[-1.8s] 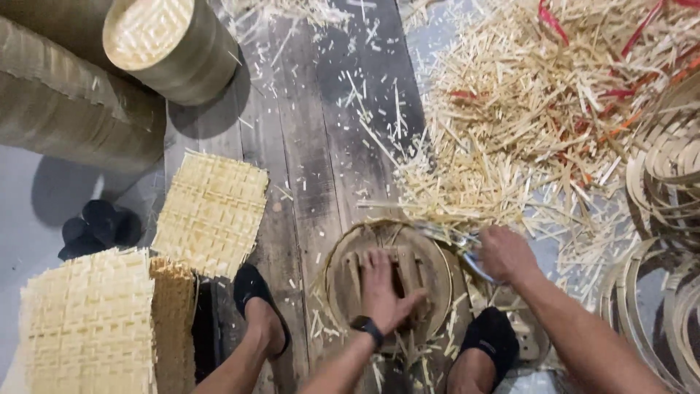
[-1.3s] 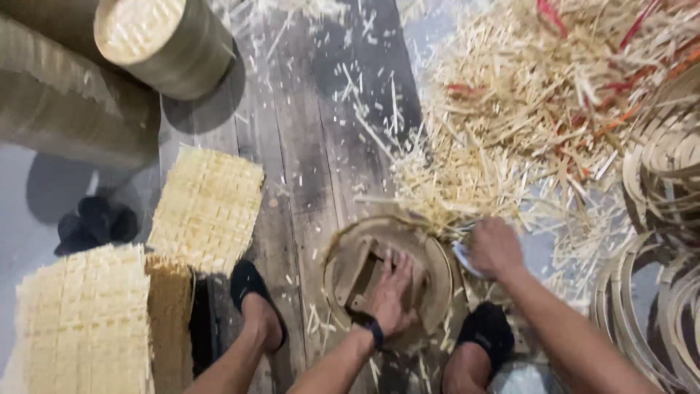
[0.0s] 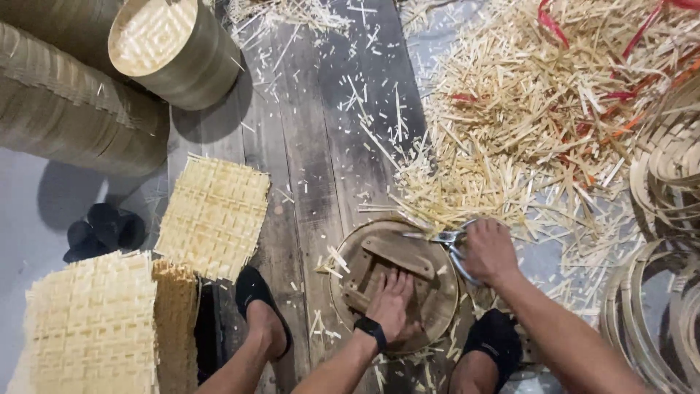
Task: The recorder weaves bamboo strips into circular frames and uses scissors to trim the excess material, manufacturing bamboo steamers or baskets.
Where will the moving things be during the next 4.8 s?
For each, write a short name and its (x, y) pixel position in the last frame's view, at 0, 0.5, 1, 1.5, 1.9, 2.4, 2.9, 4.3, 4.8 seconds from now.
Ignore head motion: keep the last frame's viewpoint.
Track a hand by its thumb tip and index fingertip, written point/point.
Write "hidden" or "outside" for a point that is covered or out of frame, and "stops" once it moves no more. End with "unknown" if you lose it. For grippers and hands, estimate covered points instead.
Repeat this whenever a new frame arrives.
metal scissors: (448, 238) (450, 241) (466, 242) (534, 226) stops
round woven bamboo tray: (395, 286) (393, 290) (391, 289) (398, 294) (399, 292) (393, 293) (393, 281) (358, 262) (330, 24)
left hand: (413, 318)/(404, 272) (389, 318)/(411, 288) (380, 318)/(405, 299) (403, 226)/(399, 224) (411, 228)/(399, 221) (342, 258)/(340, 257) (356, 327)/(351, 326) (347, 311)/(354, 311) (298, 222)/(278, 210)
right hand: (461, 250)/(476, 233) (469, 253)/(482, 237) (475, 250)/(487, 247) (461, 272)/(468, 273) (452, 277)/(458, 284) (448, 301)/(454, 301) (452, 307)/(454, 302) unknown

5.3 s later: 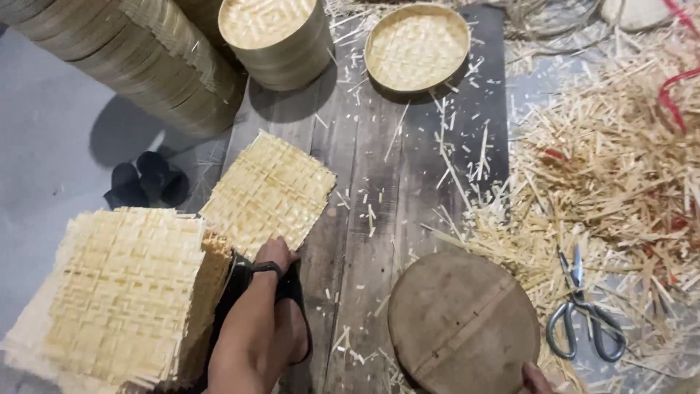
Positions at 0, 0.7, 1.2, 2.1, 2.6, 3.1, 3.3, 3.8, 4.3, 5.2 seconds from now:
round wooden mold: hidden (452, 331) (429, 314) (387, 284) hidden hidden hidden hidden hidden hidden
woven bamboo mat: (268, 195) (408, 283) (429, 304) (457, 305) (441, 310) (451, 315) stops
thin bamboo hoop: hidden hidden hidden hidden hidden hidden outside (615, 241) (509, 300) (440, 295)
left hand: (297, 254)/(281, 247) (417, 355)/(415, 341) (362, 289)/(336, 281) (402, 312)/(392, 315) (418, 322)/(397, 278) (441, 359)/(434, 305) (435, 356)/(429, 303) (443, 257)/(483, 260) (386, 265)/(394, 280) (370, 285)/(363, 278)

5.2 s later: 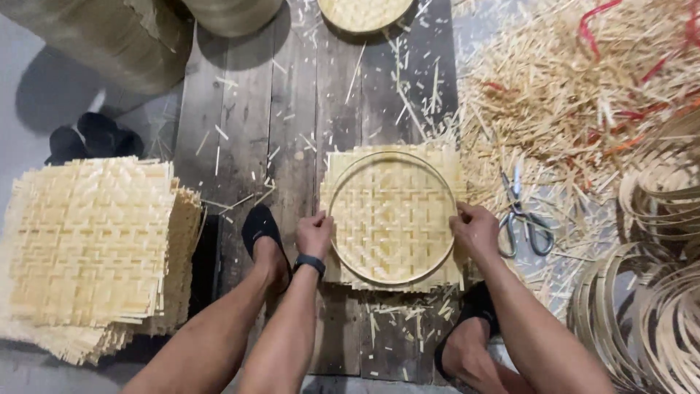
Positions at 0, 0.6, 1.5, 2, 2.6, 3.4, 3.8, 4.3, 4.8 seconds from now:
metal scissors: (517, 211) (517, 211) (517, 211) (517, 211) (517, 211) (517, 211) (517, 211) (517, 211) (499, 200)
woven bamboo mat: (393, 218) (393, 218) (404, 210) (411, 203) (397, 216) (390, 206) (386, 219) (396, 215) (395, 216)
thin bamboo hoop: (393, 218) (391, 218) (401, 225) (408, 218) (395, 222) (389, 208) (386, 221) (396, 217) (395, 216)
left hand: (328, 214)/(321, 209) (333, 214)/(326, 212) (364, 182)/(353, 162) (398, 148)/(397, 148) (378, 152)/(377, 158) (307, 184)/(308, 192) (320, 195)/(321, 203) (300, 174)/(324, 168) (419, 194)/(379, 177)
right hand: (453, 217)/(459, 203) (453, 219)/(459, 214) (387, 253)/(406, 209) (397, 220)/(398, 201) (438, 162)/(433, 170) (541, 153)/(554, 179) (459, 211)/(453, 215) (490, 190)/(464, 189) (491, 225)/(506, 220)

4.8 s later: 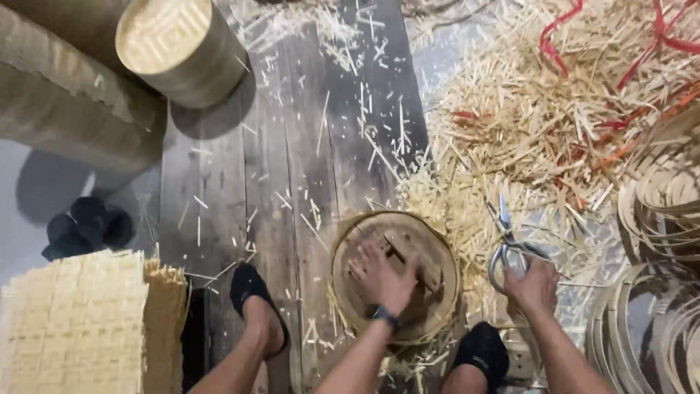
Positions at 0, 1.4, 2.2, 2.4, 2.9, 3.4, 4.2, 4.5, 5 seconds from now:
metal scissors: (510, 242) (482, 268) (475, 267) (471, 260) (453, 252) (461, 255) (466, 254) (472, 259) (462, 252)
round wooden mold: (394, 276) (390, 290) (394, 288) (394, 290) (395, 295) (392, 292) (402, 288) (405, 294) (397, 284)
woven bamboo mat: (394, 278) (390, 291) (394, 289) (395, 292) (395, 296) (393, 293) (402, 289) (405, 295) (397, 285)
thin bamboo hoop: (394, 278) (390, 291) (394, 289) (395, 292) (395, 296) (393, 293) (402, 289) (405, 295) (397, 285)
left hand: (411, 259)/(368, 241) (422, 323)/(417, 263) (436, 309)/(399, 266) (433, 318)/(405, 269) (415, 334)/(407, 281) (392, 317)/(414, 295) (428, 325)/(430, 268) (422, 334)/(439, 280) (456, 293)/(409, 265)
right hand: (506, 272)/(523, 263) (485, 278)/(499, 269) (479, 273)/(493, 264) (478, 275)/(496, 264) (465, 264)/(479, 261) (477, 266)/(490, 263) (491, 271)/(496, 258) (481, 271)/(501, 260) (473, 264)/(491, 252)

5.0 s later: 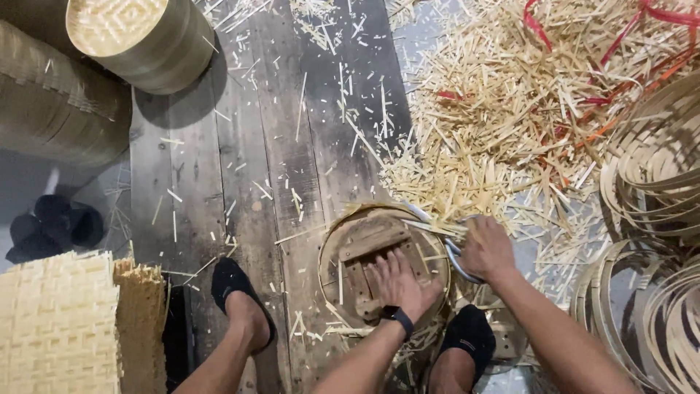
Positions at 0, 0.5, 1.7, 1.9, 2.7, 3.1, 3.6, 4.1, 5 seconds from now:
metal scissors: (446, 234) (465, 238) (445, 231) (473, 235) (515, 246) stops
round wooden mold: (383, 269) (397, 273) (394, 284) (386, 281) (401, 286) (393, 282) (390, 263) (374, 247) (486, 284)
woven bamboo mat: (383, 270) (392, 278) (382, 288) hidden hidden hidden hidden hidden (270, 129)
thin bamboo hoop: (383, 270) (397, 274) (394, 285) (386, 282) (401, 286) (392, 282) (384, 266) (339, 266) (284, 125)
left hand: (441, 276)/(393, 250) (432, 320)/(414, 267) (380, 331)/(413, 304) (360, 340)/(400, 305) (411, 215)/(403, 219) (340, 254)/(336, 255) (359, 315)/(354, 308) (341, 282)/(325, 269) (329, 201)/(322, 190)
right hand: (457, 246)/(475, 232) (476, 255)/(493, 243) (465, 246)/(479, 238) (483, 249)/(493, 244) (459, 274)/(461, 279) (453, 297)/(456, 299) (443, 287)/(449, 293) (397, 256)/(392, 243) (527, 314)/(523, 305)

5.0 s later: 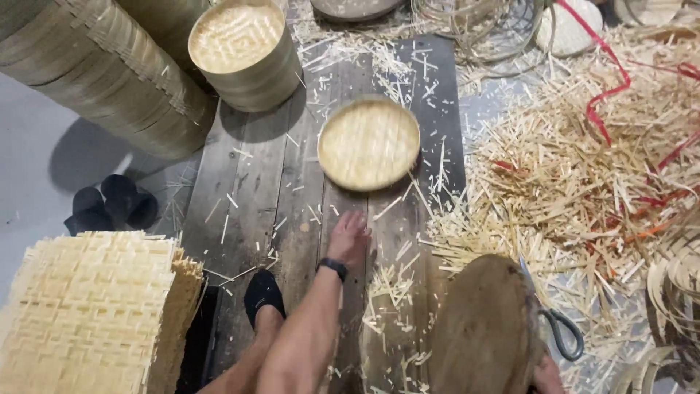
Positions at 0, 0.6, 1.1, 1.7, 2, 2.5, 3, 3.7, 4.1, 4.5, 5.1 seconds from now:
round wooden mold: (487, 332) (441, 296) (417, 286) (397, 279) (386, 275) (365, 268) hidden hidden hidden hidden hidden
woven bamboo mat: (369, 143) (280, 82) (280, 82) hidden hidden hidden hidden hidden hidden hidden hidden
thin bamboo hoop: (369, 143) (280, 82) (280, 82) hidden hidden hidden hidden hidden hidden hidden hidden
woven bamboo mat: (87, 313) (84, 306) (73, 294) (419, 298) (421, 297) (431, 296) (425, 292) (434, 296) stops
thin bamboo hoop: hidden hidden hidden hidden hidden hidden hidden hidden outside outside (593, 236)
left hand: (357, 221)/(351, 210) (152, 296)/(141, 296) (39, 248)/(42, 260) (432, 388)/(444, 356) (358, 287)/(339, 277) (374, 296)/(376, 297) (365, 284)/(356, 278) (429, 357)/(427, 293) (433, 354)/(428, 296) (431, 343)/(425, 289) (465, 268)/(486, 273)
right hand: (523, 369)/(519, 359) (519, 307)/(482, 298) (473, 318)/(456, 308) (476, 313)/(479, 314) (478, 314)/(489, 326) (419, 325)/(421, 287) (423, 325)/(430, 290) (590, 314)/(630, 296) outside outside (636, 347)/(625, 336)

